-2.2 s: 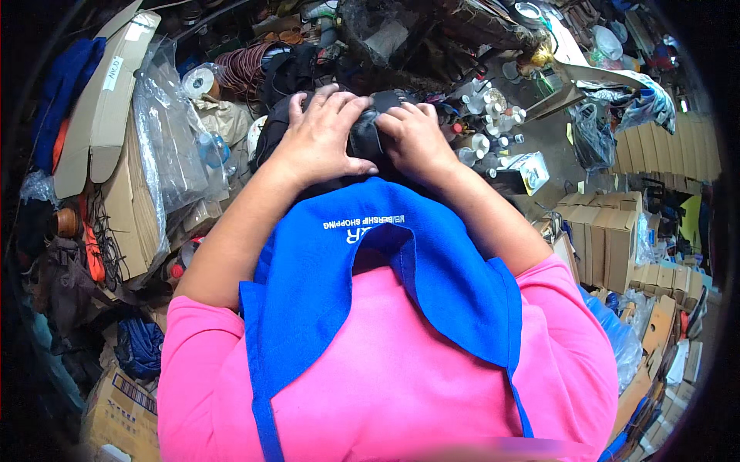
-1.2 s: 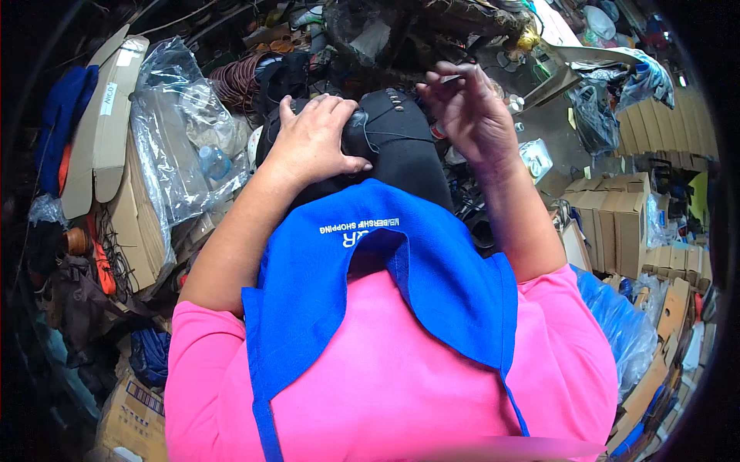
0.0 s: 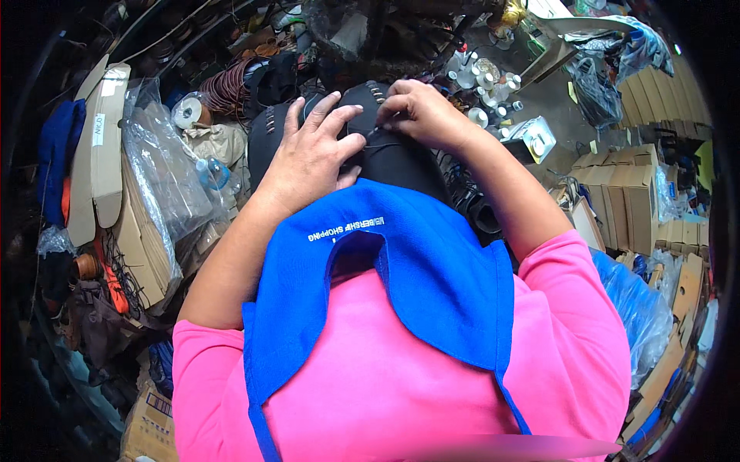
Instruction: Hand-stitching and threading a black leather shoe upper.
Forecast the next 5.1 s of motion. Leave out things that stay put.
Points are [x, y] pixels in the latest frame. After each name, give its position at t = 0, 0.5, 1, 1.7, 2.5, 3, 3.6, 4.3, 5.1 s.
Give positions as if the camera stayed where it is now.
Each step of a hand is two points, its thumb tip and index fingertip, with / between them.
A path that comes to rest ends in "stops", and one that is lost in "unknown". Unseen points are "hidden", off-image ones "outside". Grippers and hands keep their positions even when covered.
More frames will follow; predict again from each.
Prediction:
black leather shoe upper: [341, 136] [315, 133] stops
black stitching cord: [376, 132] [365, 128] [333, 151] [326, 140] [315, 113] [353, 88] [376, 111] [379, 111] [375, 132]
left hand: [353, 168]/[358, 141] [339, 132]/[335, 122] [44, 258]/[32, 262] [275, 171]/[254, 184] [203, 221]/[171, 241] [260, 49]/[251, 30] [363, 157]/[367, 106] [372, 171]/[367, 103] [328, 92]/[339, 67]
right hand: [388, 123]/[385, 116] [386, 129]/[374, 126] [410, 140]/[404, 119] [372, 127]/[390, 133] [351, 88]/[330, 93] [374, 71]/[331, 89] [408, 97]/[378, 105] [411, 108]/[384, 112] [406, 104]/[383, 116]

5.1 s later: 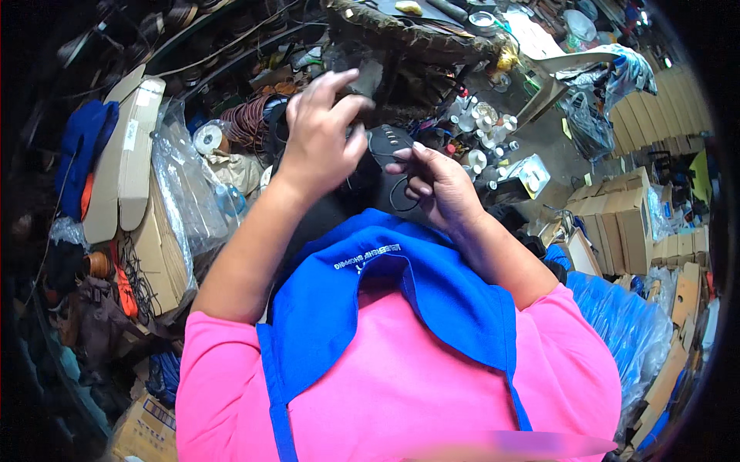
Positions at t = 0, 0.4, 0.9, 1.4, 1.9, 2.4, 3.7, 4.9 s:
black stitching cord: [391, 167] [397, 177] [395, 159] [393, 153] [311, 129] [298, 163] [227, 169] [446, 206]
left hand: [353, 130]/[363, 109] [377, 171]/[397, 137] [384, 169]/[371, 159] [338, 140]/[304, 132] [163, 45]/[172, 80] [114, 105]/[114, 126] [143, 274]/[146, 228] [151, 222]/[157, 227]
right hand: [417, 144]/[398, 154] [412, 150]/[392, 161] [400, 150]/[392, 172] [405, 146]/[400, 155] [378, 145]/[374, 150] [356, 190]/[374, 192] [407, 114]/[405, 104] [447, 190]/[450, 191]

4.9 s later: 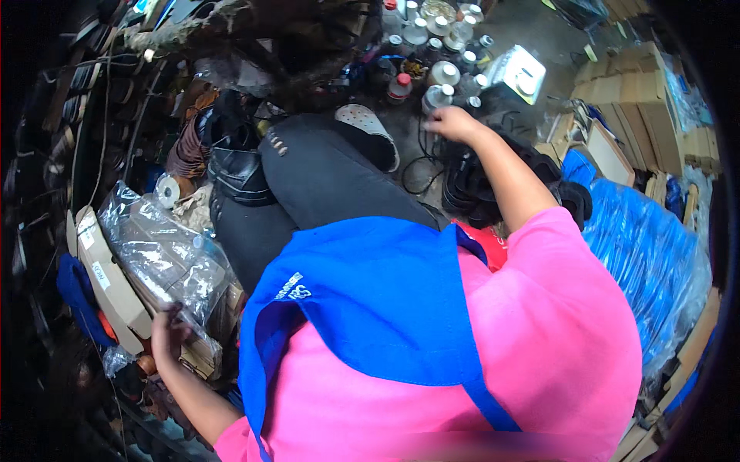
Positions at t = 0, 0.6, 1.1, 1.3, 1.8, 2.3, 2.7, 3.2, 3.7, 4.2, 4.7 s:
black leather shoe upper: [240, 174] [251, 167] [260, 159] [251, 172] [244, 181] [256, 180] stops
black stitching cord: [422, 156] [423, 157] [365, 170] [336, 177] [256, 200] [267, 194] [265, 208] [266, 218] [268, 223] [262, 209] [267, 196]
blue-handled scissors: hidden hidden hidden hidden hidden hidden [394, 127] [331, 204] [321, 204] [397, 93] [385, 20]
left hand: [162, 310]/[169, 306] [235, 161]/[222, 150] [252, 146]/[237, 140] [232, 150]/[224, 151] [261, 223]/[253, 224] [258, 214]/[261, 210] [259, 227]/[258, 224] [264, 236]/[263, 231] [272, 243]/[269, 237] [252, 225]/[258, 220] [256, 205]/[259, 208]
right hand: [421, 128]/[427, 124] [404, 123]/[409, 114] [360, 10]/outside [337, 14]/outside [327, 21]/[336, 0] [346, 32]/[349, 20] [431, 154]/[413, 149] [365, 215]/[368, 226] [342, 214]/[360, 219] [407, 124]/[403, 114] [374, 36]/[386, 25]

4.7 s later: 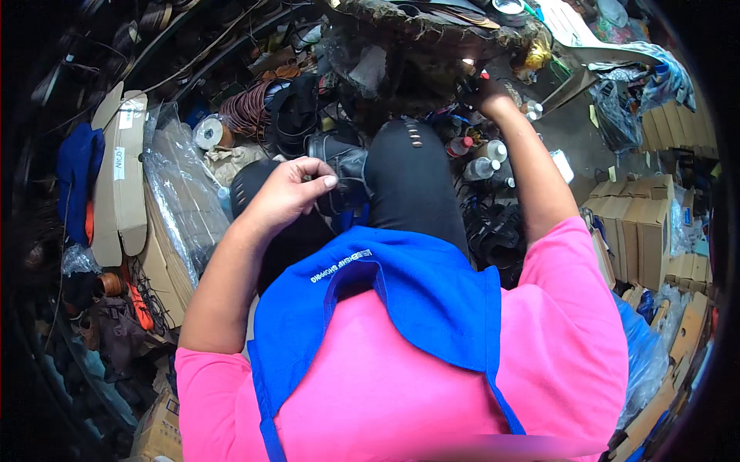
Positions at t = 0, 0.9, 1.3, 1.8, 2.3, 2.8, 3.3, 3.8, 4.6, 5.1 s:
black stitching cord: [347, 179] [291, 156] [314, 147] [349, 156] [337, 104] [350, 105] [338, 133] [318, 108] [304, 115] [164, 22]
left hand: [335, 181]/[332, 186] [261, 149]/[260, 149] [296, 162]/[303, 160] [305, 165]/[316, 154] [247, 117]/[256, 108] [312, 143]/[315, 132] [319, 172]/[315, 147] [317, 132]/[314, 122] [289, 121]/[286, 111] unknown
right hand: [461, 96]/[472, 92] [437, 94]/[440, 82] [332, 172]/[311, 151] [493, 69]/[466, 66] [506, 76]/[478, 72] [367, 86]/[351, 89] [355, 87]/[347, 96] [324, 102]/[322, 107] [309, 133]/[314, 124] [342, 82]/[336, 99]

